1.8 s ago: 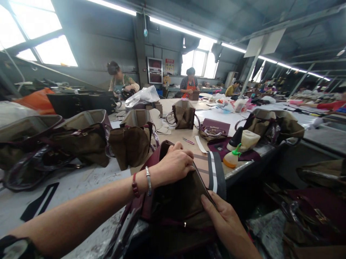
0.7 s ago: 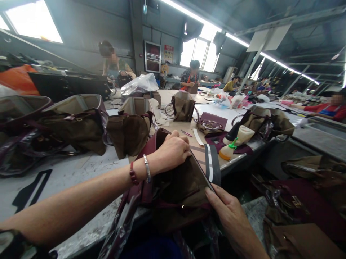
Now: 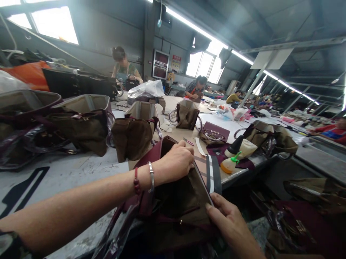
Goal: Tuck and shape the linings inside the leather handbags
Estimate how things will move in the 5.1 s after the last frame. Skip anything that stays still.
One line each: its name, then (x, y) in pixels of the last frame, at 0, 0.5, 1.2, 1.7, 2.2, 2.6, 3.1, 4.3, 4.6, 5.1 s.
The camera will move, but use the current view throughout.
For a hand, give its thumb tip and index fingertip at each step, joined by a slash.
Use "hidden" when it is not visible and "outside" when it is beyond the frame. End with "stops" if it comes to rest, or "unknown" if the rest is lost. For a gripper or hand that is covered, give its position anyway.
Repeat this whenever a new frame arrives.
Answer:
burgundy leather handbag with olive-brown lining: (172, 200) (170, 201) (163, 190) (161, 191) (159, 190) (158, 191) (161, 193) (158, 198) (159, 193) (147, 215)
left hand: (194, 164)/(190, 168) (192, 166)/(189, 169) (183, 158)/(178, 160) (185, 159)/(180, 161) (184, 159)/(179, 163) (172, 156)/(167, 157) (175, 156)/(170, 158) (174, 161)/(172, 158) outside/(132, 182) (114, 205)/(119, 169)
right hand: (204, 202)/(195, 195) (199, 199)/(193, 206) (188, 173)/(178, 171) (185, 174)/(178, 173) (182, 170)/(177, 163) (183, 167)/(179, 172) (180, 172)/(176, 177) (176, 157)/(173, 163) (167, 151)/(167, 158) (176, 180)/(178, 194)

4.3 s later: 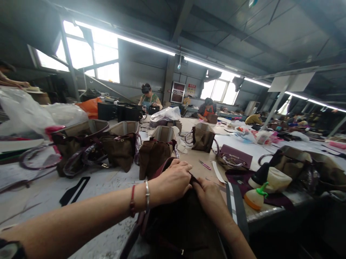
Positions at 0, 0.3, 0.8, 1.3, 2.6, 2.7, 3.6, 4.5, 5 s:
burgundy leather handbag with olive-brown lining: (177, 219) (177, 214) (169, 232) (165, 210) (141, 188) (141, 188) (150, 191) (157, 194) (159, 195)
left hand: (192, 183)/(189, 180) outside/(161, 196) (146, 214)/(149, 184) (148, 195)/(154, 189) (138, 170)/(144, 172) (139, 169)/(144, 172) (142, 168)/(143, 177) (149, 174)/(148, 180) (154, 171)/(153, 179)
right hand: (193, 179)/(190, 185) (186, 173)/(185, 180) (194, 202)/(196, 218) (185, 191)/(183, 175) (155, 166)/(154, 170) (156, 165)/(155, 170) (159, 166)/(158, 167) (160, 167)/(158, 168) (168, 166)/(169, 167)

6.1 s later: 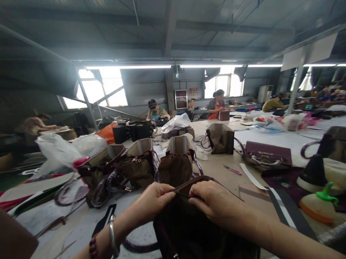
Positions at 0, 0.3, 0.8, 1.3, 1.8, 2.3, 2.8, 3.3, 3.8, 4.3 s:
burgundy leather handbag with olive-brown lining: (195, 227) (195, 228) (194, 227) (195, 228) (204, 227) (210, 229) (209, 223) stops
left hand: (180, 195)/(181, 205) (181, 196)/(182, 204) (181, 196)/(180, 206) (184, 200)/(183, 211) (194, 194)/(193, 200) (192, 195)/(194, 202) (192, 195)/(193, 203) (193, 196)/(195, 204) (200, 193)/(201, 199) (211, 185)/(210, 192)
right hand: (193, 201)/(195, 205) (193, 190)/(196, 194) (193, 186)/(196, 191) (194, 186)/(194, 188) (207, 192)/(204, 172) (210, 187)/(206, 186) (210, 186)/(210, 188) (209, 186)/(211, 189) (208, 185)/(208, 187) (210, 185)/(209, 186)

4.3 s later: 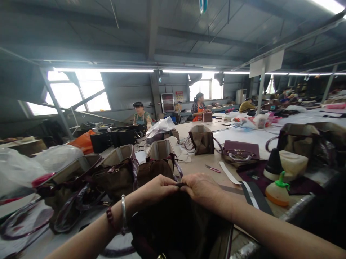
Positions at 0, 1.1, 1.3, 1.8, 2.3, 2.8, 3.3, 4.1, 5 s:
burgundy leather handbag with olive-brown lining: (178, 227) (169, 251) (173, 246) (181, 242) (175, 249) (168, 243) (168, 241) (177, 246) (196, 243)
left hand: (182, 189)/(183, 195) (170, 207)/(167, 218) (175, 201)/(183, 200) (177, 203)/(186, 206) (174, 202)/(183, 206) (169, 201)/(178, 205) (170, 201)/(174, 213) (178, 197)/(181, 206) (177, 200)/(172, 189)
right hand: (183, 188)/(183, 189) (207, 221)/(207, 231) (207, 219)/(208, 226) (218, 225)/(214, 222) (208, 228)/(207, 223) (182, 205)/(188, 214) (177, 198)/(182, 207) (192, 201)/(202, 210) unknown

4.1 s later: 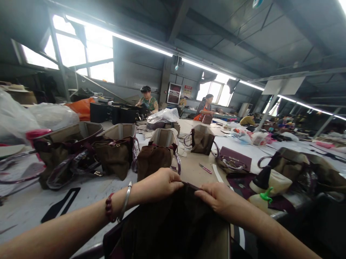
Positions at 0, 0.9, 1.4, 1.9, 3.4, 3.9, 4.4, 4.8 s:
burgundy leather handbag with olive-brown lining: (174, 226) (189, 227) (196, 228) (161, 240) (186, 218) (198, 228) (194, 253) (189, 257)
left hand: (184, 185)/(183, 193) (184, 188)/(175, 177) (182, 209)/(178, 218) (152, 192)/(149, 200) (193, 184)/(189, 186) (213, 196)/(207, 197) (217, 222)/(211, 222) (219, 234)/(213, 234)

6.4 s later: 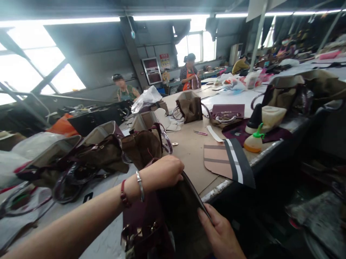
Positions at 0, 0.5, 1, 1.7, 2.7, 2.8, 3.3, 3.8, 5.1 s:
burgundy leather handbag with olive-brown lining: (165, 219) (159, 221) (159, 229) (151, 231) (151, 236) (150, 234) (142, 236) (145, 213) (145, 178)
left hand: (182, 179)/(177, 178) (179, 181)/(175, 180) (182, 182)/(181, 182) (162, 180)/(158, 182) (163, 181)/(161, 182) (162, 180)/(160, 182) (147, 189)/(146, 187) outside/(96, 237) (122, 161)/(128, 161)
right hand: (198, 211)/(190, 209) (195, 221)/(188, 212) (186, 203)/(184, 204) (181, 207)/(183, 216) (174, 194)/(172, 194) (172, 191)/(169, 189) (157, 174)/(158, 181) (142, 163)/(147, 172) (154, 147)/(149, 146)

